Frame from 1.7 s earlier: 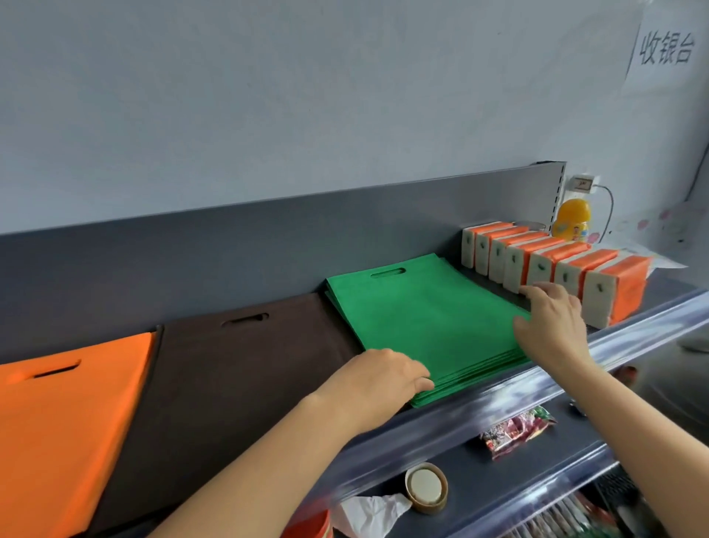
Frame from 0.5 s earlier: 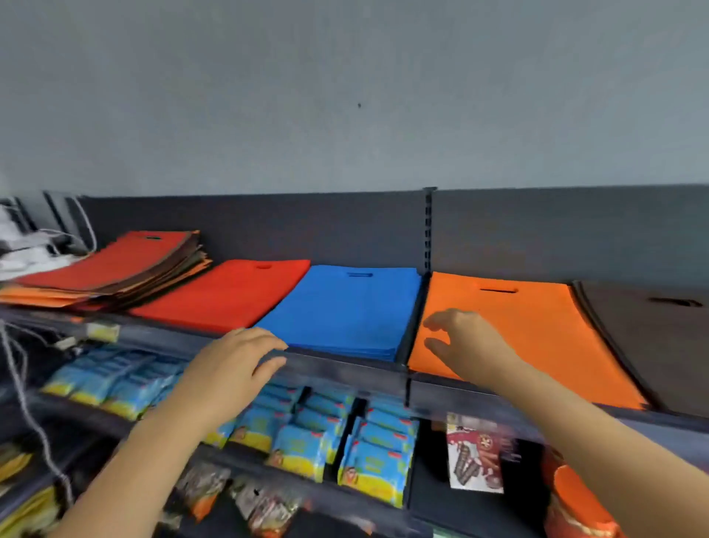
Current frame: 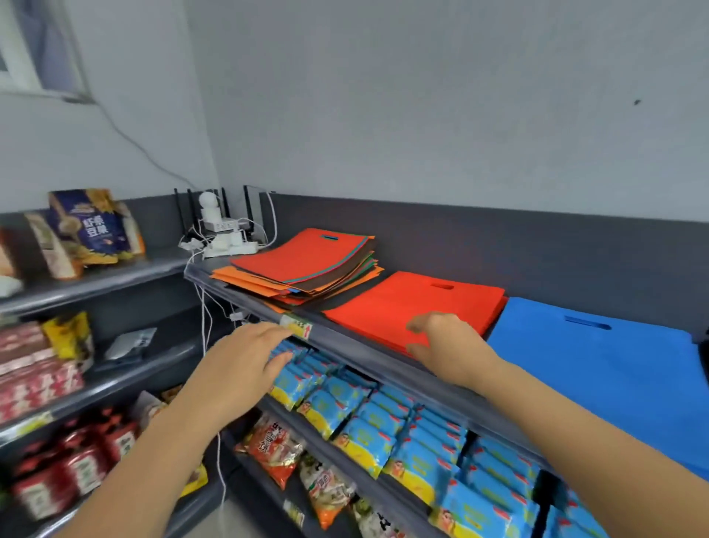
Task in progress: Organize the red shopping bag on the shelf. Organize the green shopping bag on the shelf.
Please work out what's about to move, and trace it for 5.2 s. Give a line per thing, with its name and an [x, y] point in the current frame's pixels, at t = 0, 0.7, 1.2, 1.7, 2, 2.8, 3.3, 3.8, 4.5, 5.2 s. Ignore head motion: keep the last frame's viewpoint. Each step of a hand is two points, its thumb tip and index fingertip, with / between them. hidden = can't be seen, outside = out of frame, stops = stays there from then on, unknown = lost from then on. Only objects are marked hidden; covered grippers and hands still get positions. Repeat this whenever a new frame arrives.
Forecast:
red shopping bag: [301, 255] [301, 255] [295, 252] [299, 251] [300, 244] [408, 306] stops
left hand: [295, 345]/[299, 314] [256, 279]/[260, 264] [266, 273]/[273, 258] [263, 258]/[260, 266] [269, 243]/[268, 252] [382, 325]/[394, 330] [366, 311]/[383, 302] [268, 264]/[274, 258] [259, 270]/[254, 272] [255, 265]/[262, 269]
right hand: [409, 343]/[405, 320] [291, 275]/[301, 265] [278, 273]/[293, 274] [280, 277]/[299, 281] [297, 252]/[310, 246] [435, 342]/[455, 326] [409, 312]/[419, 294] [280, 280]/[298, 270] [278, 281]/[294, 276] [312, 282]/[307, 279]

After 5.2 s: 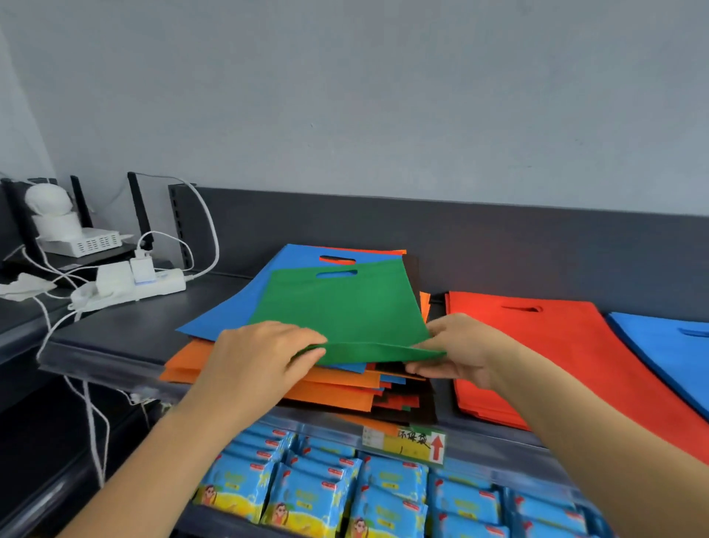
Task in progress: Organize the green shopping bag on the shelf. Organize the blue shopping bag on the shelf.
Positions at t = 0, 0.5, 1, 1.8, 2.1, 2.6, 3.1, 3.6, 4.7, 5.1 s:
green shopping bag: [341, 311] outside outside outside outside outside outside outside hidden hidden
left hand: [322, 348]/[322, 348] [559, 435]/[588, 437] outside outside outside outside outside outside [565, 527]/[507, 458] [368, 414]/[344, 371]
right hand: [411, 351]/[402, 349] outside outside outside outside outside outside outside [555, 377]/[530, 358] [399, 355]/[380, 324]

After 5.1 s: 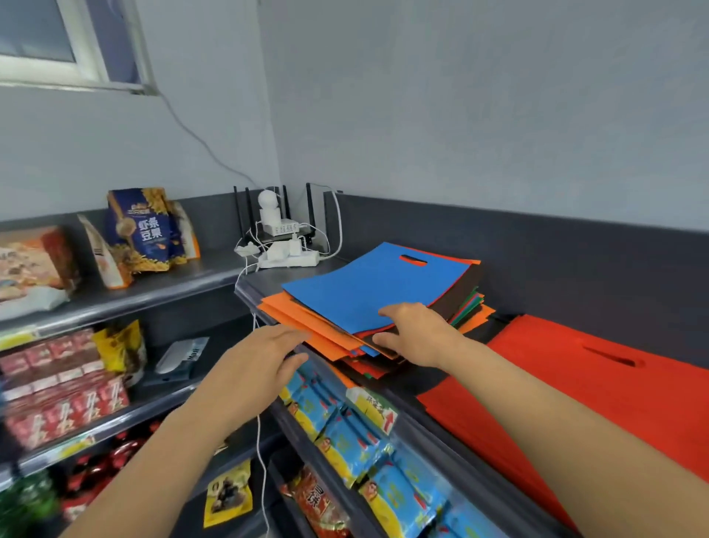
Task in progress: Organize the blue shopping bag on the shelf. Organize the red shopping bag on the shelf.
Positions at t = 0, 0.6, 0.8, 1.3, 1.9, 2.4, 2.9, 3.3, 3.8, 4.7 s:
blue shopping bag: [374, 286] [371, 282] [370, 282] [395, 300] outside outside outside stops
red shopping bag: hidden hidden hidden [382, 281] [382, 281] [382, 281] [382, 281] [382, 281] [404, 295] [403, 292]
left hand: [309, 350]/[315, 323] [330, 303]/[331, 306] [332, 288]/[309, 297] [355, 318]/[355, 326] outside outside outside [363, 332]/[378, 322] [322, 316]/[336, 299] [328, 296]/[337, 297]
right hand: [374, 332]/[382, 309] [359, 318]/[379, 317] [355, 325]/[380, 329] [418, 341]/[419, 341] outside unknown

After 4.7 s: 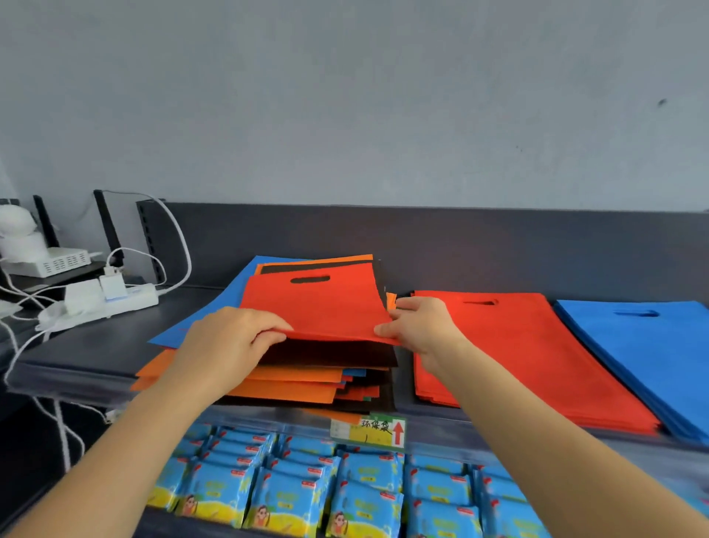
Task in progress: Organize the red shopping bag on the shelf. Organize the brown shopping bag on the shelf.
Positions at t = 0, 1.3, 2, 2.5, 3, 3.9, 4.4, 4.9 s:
red shopping bag: [319, 302] [502, 340] stops
brown shopping bag: [332, 353] [332, 353] [318, 318] [312, 319] [436, 301] outside outside outside
left hand: [283, 330]/[295, 328] [401, 342]/[393, 330] [275, 356]/[272, 352] [264, 349]/[273, 346] [357, 349]/[394, 333] outside outside outside
right hand: [370, 337]/[389, 308] [454, 342]/[453, 320] [372, 365]/[376, 367] [385, 361]/[392, 350] [537, 333]/[521, 325] outside outside outside

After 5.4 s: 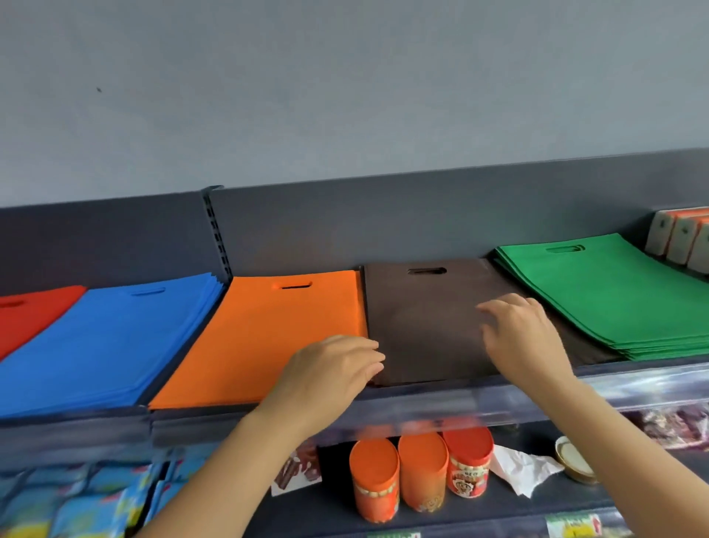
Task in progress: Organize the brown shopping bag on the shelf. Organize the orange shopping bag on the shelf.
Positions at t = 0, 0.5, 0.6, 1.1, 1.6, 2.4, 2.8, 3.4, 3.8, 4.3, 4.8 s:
orange shopping bag: outside outside outside outside outside outside outside outside [66, 302] [243, 318] [306, 323]
left hand: [381, 358]/[387, 350] outside outside outside outside outside outside outside outside [59, 330]/[64, 282] [182, 325]/[185, 288]
right hand: [491, 325]/[482, 304] [137, 360]/[141, 332] [15, 383]/[28, 350] outside outside outside outside outside outside [229, 342]/[243, 339] [331, 312]/[339, 311]

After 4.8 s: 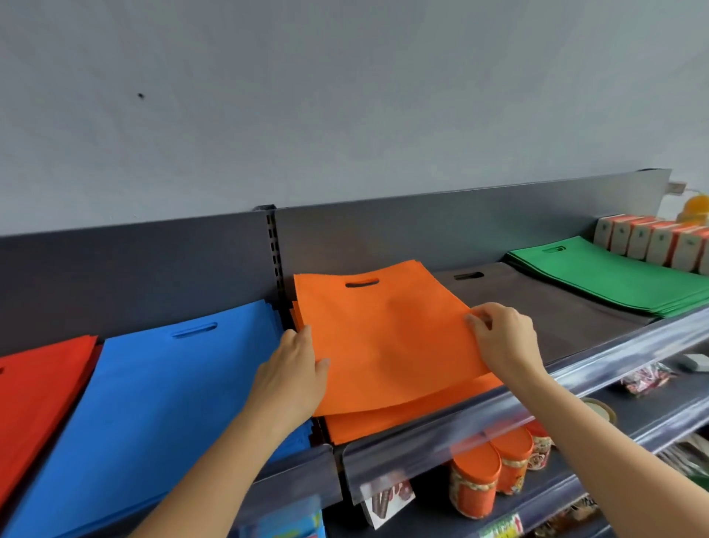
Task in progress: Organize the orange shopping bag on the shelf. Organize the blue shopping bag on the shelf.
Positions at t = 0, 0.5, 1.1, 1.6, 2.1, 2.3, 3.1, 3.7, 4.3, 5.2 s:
blue shopping bag: outside outside outside outside outside outside outside outside [25, 413] [166, 403]
left hand: [328, 348]/[308, 310] [373, 382]/[365, 367] [151, 485]/[157, 462] unknown
right hand: [471, 312]/[468, 312] [431, 352]/[419, 340] [280, 388]/[269, 367] outside unknown

